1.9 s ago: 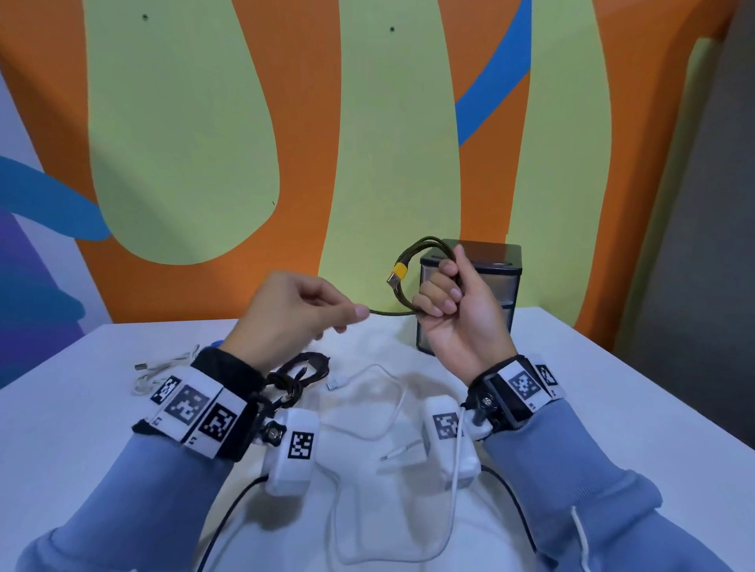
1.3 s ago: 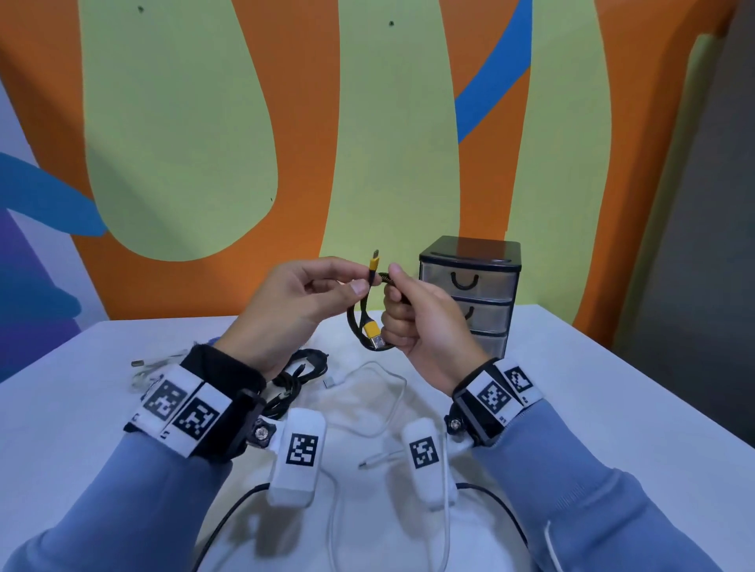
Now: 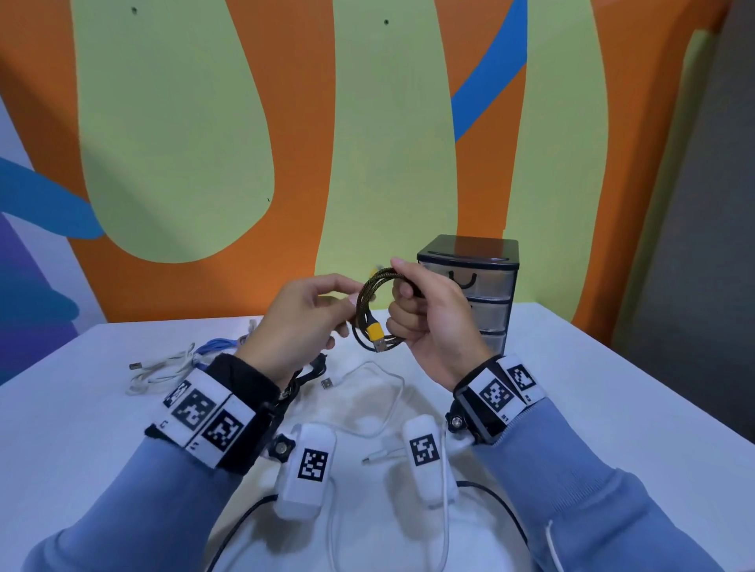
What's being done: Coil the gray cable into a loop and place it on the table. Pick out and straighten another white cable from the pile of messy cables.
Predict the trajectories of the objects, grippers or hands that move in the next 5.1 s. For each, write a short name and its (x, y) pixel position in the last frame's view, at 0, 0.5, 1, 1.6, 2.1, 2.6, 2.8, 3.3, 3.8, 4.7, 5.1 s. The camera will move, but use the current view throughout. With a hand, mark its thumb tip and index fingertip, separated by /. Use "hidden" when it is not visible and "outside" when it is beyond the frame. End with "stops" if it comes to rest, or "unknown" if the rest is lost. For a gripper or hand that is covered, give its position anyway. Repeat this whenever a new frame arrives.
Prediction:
dark cable with yellow plugs: (381, 309) (386, 310) (384, 301) (380, 309) (380, 312) (384, 305) (373, 317) (362, 310) (337, 278) (341, 335) (343, 346)
white USB cable: (366, 427) (366, 427) (366, 427) (366, 427) (366, 427) (366, 427) (366, 427) (366, 427) (366, 427) (413, 397) (408, 383)
left hand: (356, 297)/(369, 298) (382, 304)/(376, 278) (361, 264)/(356, 261) (340, 300)/(360, 279) (352, 308)/(368, 307) (352, 297)/(370, 278) (383, 300)/(371, 278) (346, 287)/(336, 288) (311, 266)/(299, 268) (317, 314)/(311, 323) (391, 277)/(390, 311)
right hand: (395, 267)/(413, 297) (397, 274)/(409, 301) (402, 268)/(413, 297) (388, 270)/(421, 299) (396, 284)/(393, 304) (399, 268)/(387, 274) (382, 280)/(371, 285) (358, 295)/(367, 272) (353, 313)/(369, 284) (389, 322)/(391, 331) (392, 284)/(391, 291)

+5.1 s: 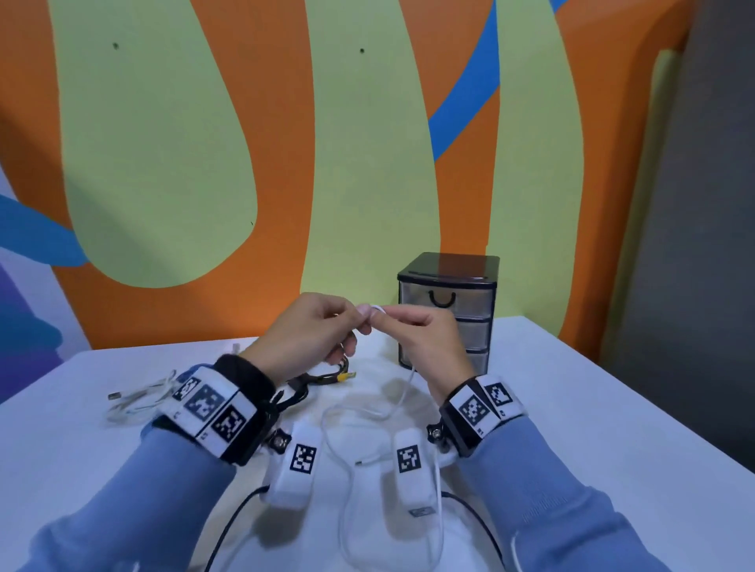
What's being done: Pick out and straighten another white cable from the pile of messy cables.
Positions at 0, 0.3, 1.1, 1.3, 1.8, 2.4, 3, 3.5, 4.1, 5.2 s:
white USB cable: (377, 413) (334, 347) (335, 314) (335, 294) (311, 279) (328, 288) (355, 353) (302, 296) (362, 349) (350, 347)
left hand: (367, 302)/(367, 335) (311, 275)/(321, 301) (356, 314)/(359, 334) (325, 278)/(327, 301) (286, 263)/(306, 265) (335, 289)/(337, 305) (368, 309)/(371, 333) (241, 246)/(252, 258) (382, 363)/(376, 373) (344, 317)/(365, 318)
right hand: (368, 308)/(368, 314) (370, 292)/(363, 325) (374, 303)/(356, 291) (383, 301)/(359, 303) (356, 307)/(335, 321) (381, 277)/(345, 279) (385, 288)/(366, 278) (358, 308)/(353, 334) (387, 280)/(378, 264) (369, 297)/(387, 321)

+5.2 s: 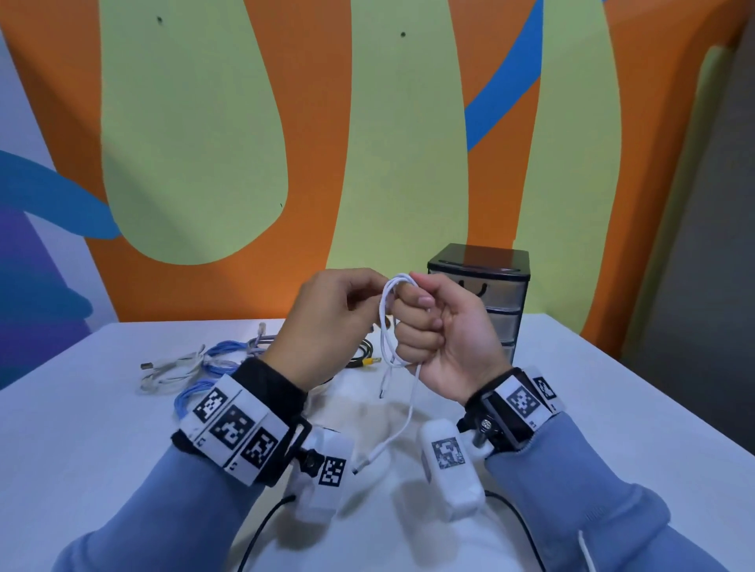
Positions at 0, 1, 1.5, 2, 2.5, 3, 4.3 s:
white USB cable: (400, 324) (396, 324) (411, 306) (407, 298) (401, 303) (367, 291) (370, 278)
left hand: (381, 299)/(402, 301) (399, 306)/(407, 292) (368, 293)/(372, 290) (371, 297)/(382, 296) (401, 315)/(397, 306) (351, 280)/(346, 248) (334, 259)/(342, 249)
right hand: (409, 279)/(428, 304) (402, 279)/(377, 295) (432, 273)/(428, 293) (428, 262)/(425, 283) (420, 267)/(409, 303) (393, 284)/(384, 309) (399, 278)/(386, 288)

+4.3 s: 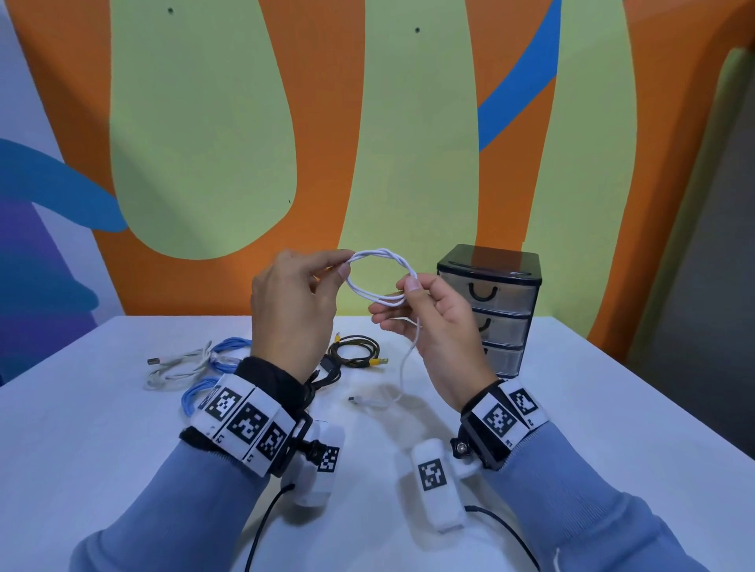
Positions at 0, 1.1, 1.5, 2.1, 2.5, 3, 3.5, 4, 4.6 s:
white USB cable: (381, 280) (395, 273) (445, 260) (391, 283) (386, 301) (368, 314) (405, 300) (393, 298) (392, 293)
left hand: (345, 260)/(353, 249) (386, 268)/(371, 266) (402, 346)/(393, 357) (331, 248)/(338, 234) (374, 284)/(381, 275) (361, 303)/(359, 313) (355, 284)/(363, 275) (377, 294)/(375, 307) (375, 300)/(375, 308)
right hand: (411, 281)/(397, 290) (421, 278)/(407, 286) (462, 274)/(454, 273) (419, 281)/(408, 300) (410, 284)/(394, 275) (390, 292)/(379, 284) (427, 281)/(413, 270) (414, 277)/(401, 284) (401, 302)/(393, 284)

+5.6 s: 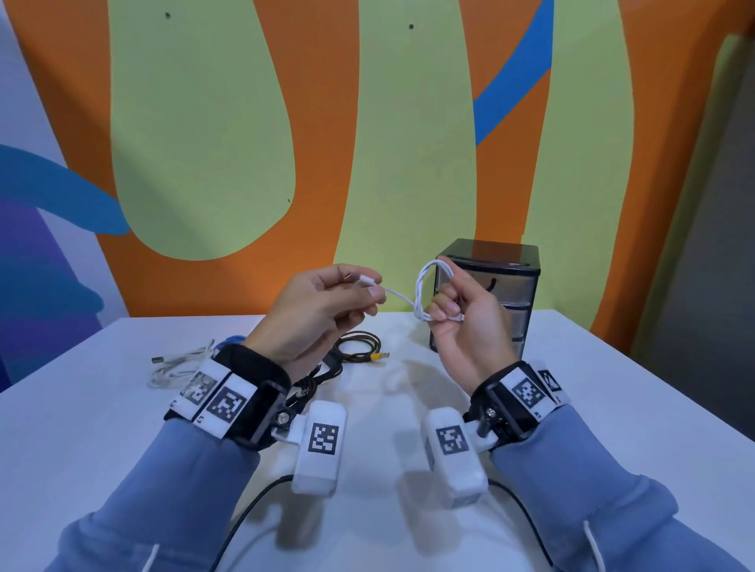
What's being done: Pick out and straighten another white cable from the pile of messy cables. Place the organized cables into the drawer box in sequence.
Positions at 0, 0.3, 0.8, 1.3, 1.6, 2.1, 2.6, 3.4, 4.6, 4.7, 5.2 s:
white USB cable: (433, 290) (411, 297) (379, 308) (381, 313) (391, 307) (392, 393) (373, 405) (373, 405) (373, 405) (373, 405) hidden
translucent top drawer: (501, 288) (501, 288) (501, 288) (501, 288) (501, 288) (501, 288) (501, 288) (505, 290) (477, 330) stops
left hand: (378, 297)/(377, 286) (405, 300)/(410, 286) (384, 302)/(367, 292) (364, 293)/(359, 281) (375, 290)/(372, 282) (377, 363)/(383, 359) (427, 338)/(431, 322) (453, 328)/(467, 301) unknown
right hand: (447, 281)/(436, 263) (426, 290)/(409, 270) (399, 279)/(381, 277) (385, 290)/(376, 286) (409, 290)/(395, 285) (449, 259)/(445, 264) (509, 265)/(493, 257) (515, 264)/(490, 258) unknown

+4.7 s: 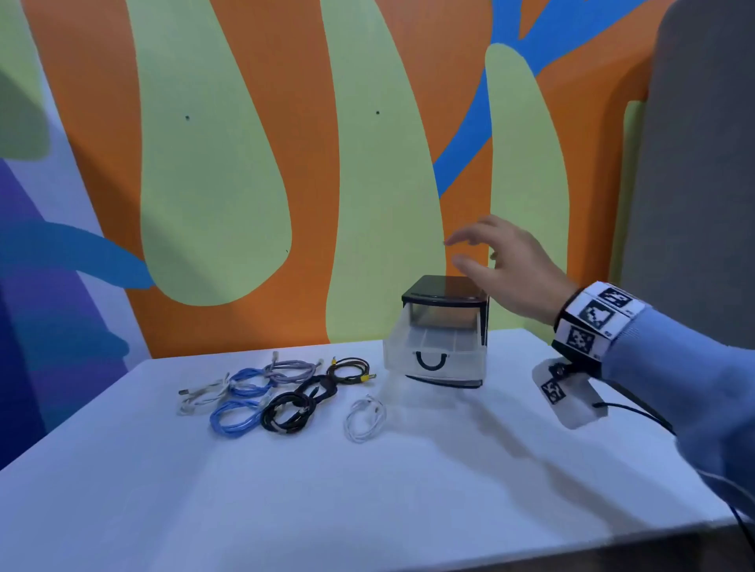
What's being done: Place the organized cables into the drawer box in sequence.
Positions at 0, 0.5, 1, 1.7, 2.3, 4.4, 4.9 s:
white USB cable: (365, 419) hidden hidden hidden (442, 322) (442, 322) hidden
thick black coiled cable: (287, 413) (287, 413) (287, 413) (287, 413) hidden (435, 337) (435, 337)

